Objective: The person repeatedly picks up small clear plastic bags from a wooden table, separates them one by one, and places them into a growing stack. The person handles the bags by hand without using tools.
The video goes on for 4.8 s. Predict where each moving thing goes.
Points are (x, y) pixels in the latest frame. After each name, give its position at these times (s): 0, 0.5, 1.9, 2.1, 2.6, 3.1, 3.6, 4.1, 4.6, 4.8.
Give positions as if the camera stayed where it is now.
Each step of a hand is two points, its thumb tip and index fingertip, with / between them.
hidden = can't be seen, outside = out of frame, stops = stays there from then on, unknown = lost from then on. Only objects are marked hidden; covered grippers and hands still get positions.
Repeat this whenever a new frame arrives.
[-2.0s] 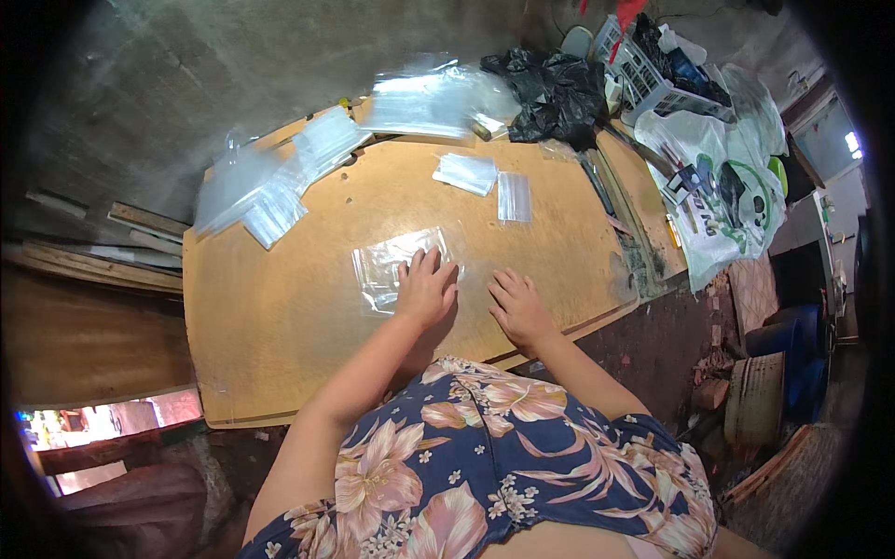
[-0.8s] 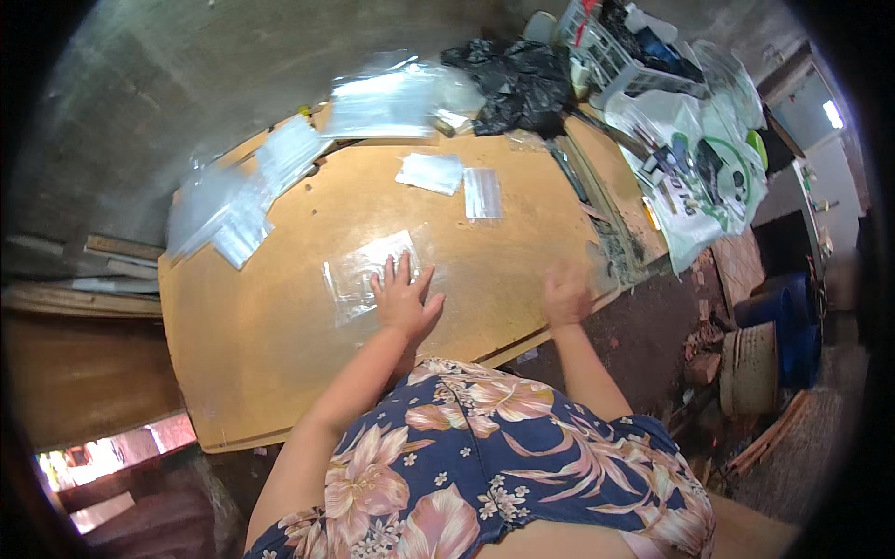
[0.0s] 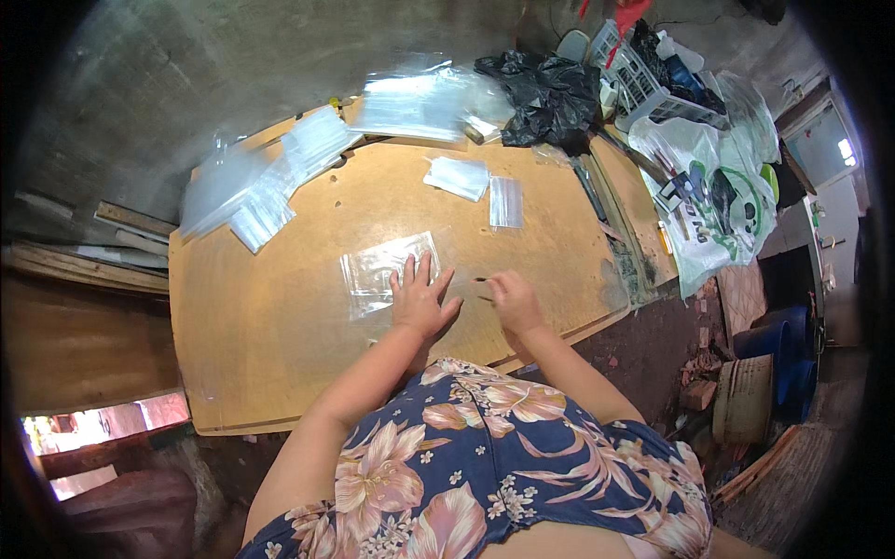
long clear plastic bag: (406, 274) (406, 274) (390, 292) (391, 296) (383, 291) (392, 283) stops
small black blade: (482, 279) (468, 283) (545, 263) (545, 267) (455, 268) (308, 322) (306, 326) (305, 326) (434, 269) (593, 287)
left hand: (456, 302)/(450, 270) (459, 300)/(451, 268) (319, 386)/(308, 353) (308, 385)/(301, 351) (285, 372)/(284, 341) (285, 370)/(285, 339) (286, 370)/(286, 340) (285, 371)/(285, 341) (305, 364)/(296, 326) (303, 360)/(295, 325)
right hand: (493, 282)/(492, 281) (472, 285)/(478, 285) (549, 268)/(545, 275) (549, 272)/(545, 277) (463, 272)/(460, 276) (313, 321)/(321, 319) (312, 326)/(318, 322) (313, 326)/(317, 322) (442, 275)/(438, 279) (593, 293)/(592, 296)

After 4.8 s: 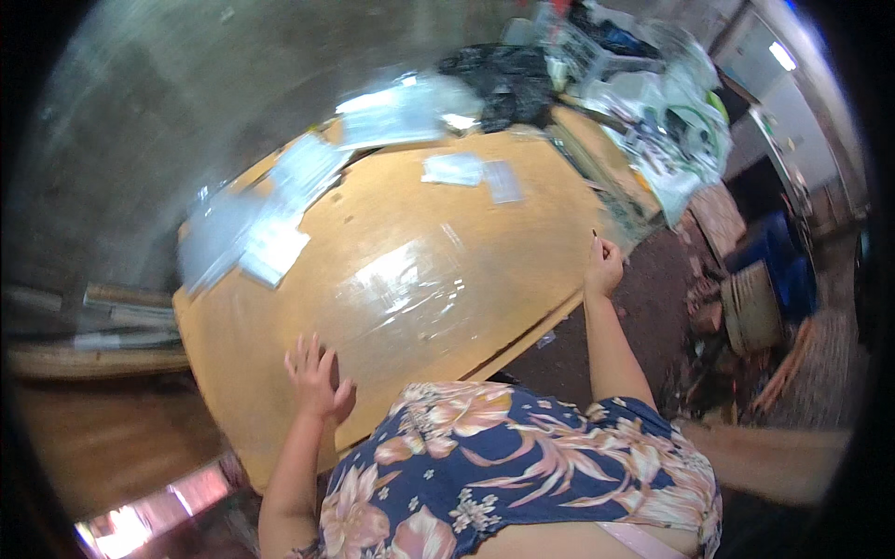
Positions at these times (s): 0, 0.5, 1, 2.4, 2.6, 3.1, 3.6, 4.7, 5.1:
long clear plastic bag: (406, 291) (394, 307) (389, 326) (288, 341) (284, 335) (281, 331) (277, 336) (245, 361) (245, 361)
small black blade: (596, 235) (614, 232) hidden hidden hidden hidden hidden hidden hidden
stack of long clear plastic bags: (273, 249) (273, 249) (273, 249) (273, 249) (273, 249) (273, 249) (273, 249) (284, 229) (351, 290)
left hand: (350, 382)/(333, 349) (390, 364)/(389, 361) (388, 331)/(373, 323) (275, 390)/(245, 380) (280, 382)/(245, 374) (281, 383)/(245, 374) (282, 384)/(243, 374) outside (288, 341)/(298, 335)
right hand: (598, 240)/(597, 243) (610, 234)/(614, 232) (413, 307)/(388, 282) (245, 300)/(238, 293) (231, 294)/(228, 287) (217, 298)/(218, 290) (252, 222)/(249, 207) (286, 262)/(290, 258) (337, 211)/(334, 221)

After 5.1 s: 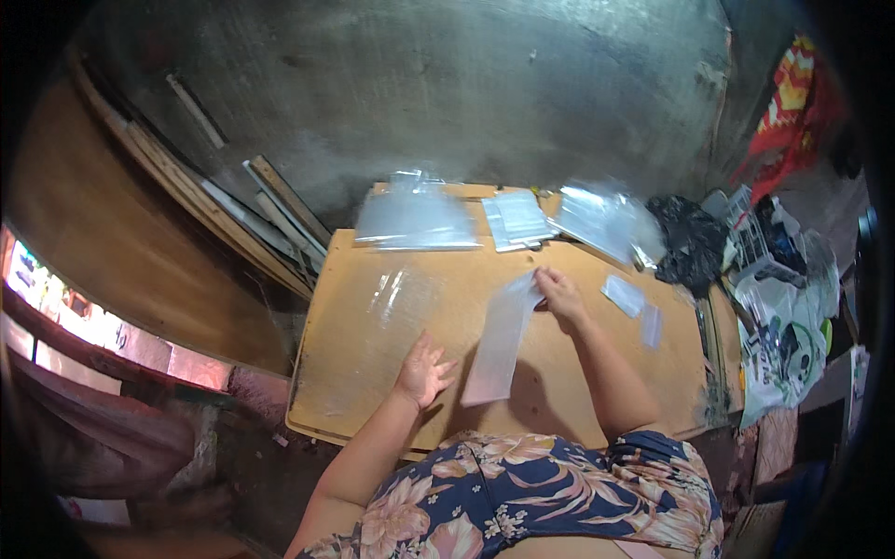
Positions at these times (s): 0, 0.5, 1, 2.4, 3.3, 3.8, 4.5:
stack of long clear plastic bags: (502, 335) (515, 388) (544, 352) (481, 279) stops
long clear plastic bag: hidden hidden hidden (600, 349) (594, 370) (540, 380) (533, 366)
left hand: (430, 338)/(433, 339) (495, 389)/(501, 395) (539, 369)/(542, 352) (572, 364)/(551, 340) (561, 373)/(556, 371) (494, 347)/(489, 340) (472, 328)/(473, 316)
right hand: (535, 272)/(526, 277) (536, 399)/(528, 391) (533, 361)/(524, 359) (631, 369)/(629, 371) (638, 382)/(630, 382) (598, 401)/(592, 409) (601, 411)/(604, 410)

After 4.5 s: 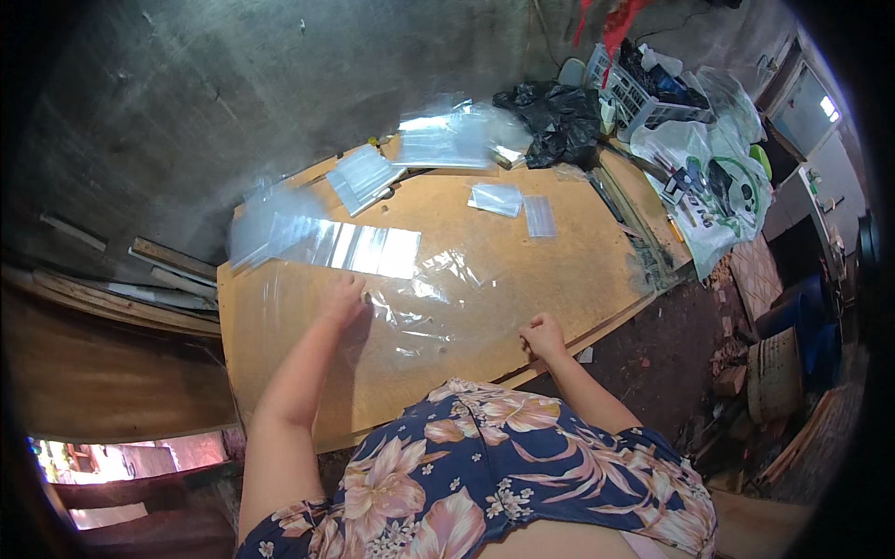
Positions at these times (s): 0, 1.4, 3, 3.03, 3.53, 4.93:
long clear plastic bag: (436, 307) (456, 295) (458, 299) (457, 295) stops
left hand: (363, 298)/(359, 286) (421, 355)/(405, 318) (487, 310)/(482, 288) stops
right hand: (529, 322)/(533, 320) (526, 267)/(522, 258) unknown

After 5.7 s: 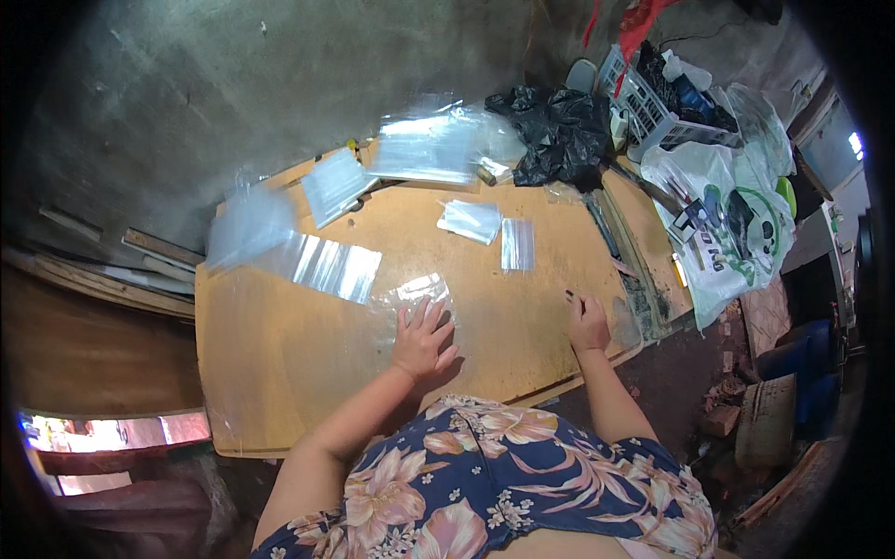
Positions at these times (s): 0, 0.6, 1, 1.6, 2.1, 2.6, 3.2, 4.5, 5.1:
small black blade: (571, 295) (561, 299) (563, 297) (575, 276) (444, 309) (397, 335) (319, 365) (315, 371) (453, 302)
long clear plastic bag: (468, 314) (513, 302) (494, 305) (459, 308) (398, 326) (403, 321) (410, 316) stops
left hand: (453, 344)/(453, 315) (471, 247)/(466, 250) (455, 224)/(457, 230) (384, 294)/(386, 297) (293, 374)/(291, 376) (314, 389)/(309, 366) (304, 385)/(296, 359) unknown
right hand: (575, 297)/(577, 299) (567, 302)/(570, 305) (569, 300)/(571, 303) (574, 282)/(571, 284) (450, 310)/(447, 314) (401, 338)/(401, 342) (323, 365)/(330, 361) (321, 371)/(325, 367) (460, 310)/(460, 312)

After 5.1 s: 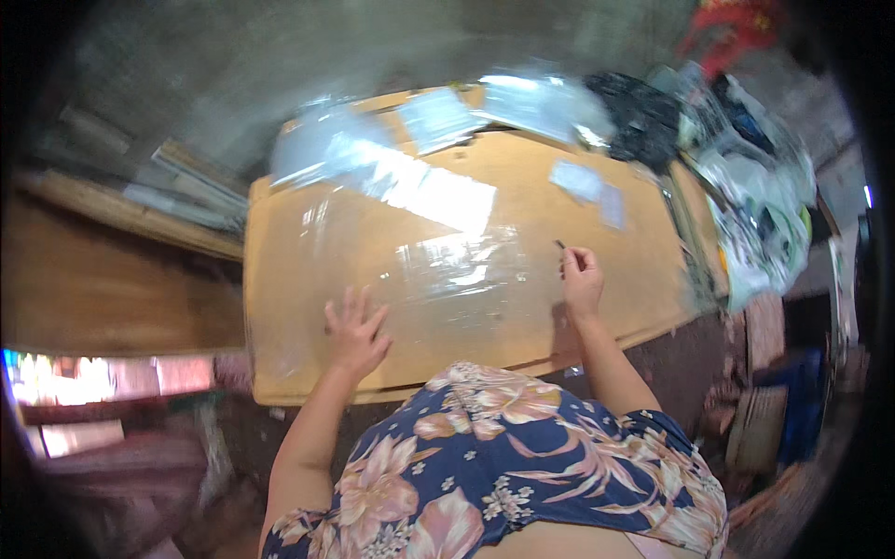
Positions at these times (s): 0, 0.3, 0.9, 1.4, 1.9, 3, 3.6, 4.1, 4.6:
small black blade: (561, 246) (678, 298) hidden hidden hidden hidden hidden hidden hidden
long clear plastic bag: (459, 275) (459, 275) (470, 267) (399, 307) (255, 284) (304, 265) stops
long clear plastic bag: hidden hidden hidden hidden hidden (432, 192) (471, 160) (456, 219) (538, 201)
left hand: (387, 340)/(383, 308) (425, 360)/(428, 327) (426, 308)/(427, 307) (334, 337)/(334, 330) (195, 362)/(191, 355) (319, 365)/(310, 353) (335, 300)/(299, 268) (409, 210)/(419, 213) (473, 177)/(452, 166)
right hand: (567, 254)/(565, 256) (675, 296)/(677, 299) (663, 278)/(675, 273) (443, 273)/(437, 276) (266, 201)/(262, 199) (431, 218)/(434, 215) (472, 168)/(481, 171) (505, 177)/(492, 204) (585, 225)/(584, 206)

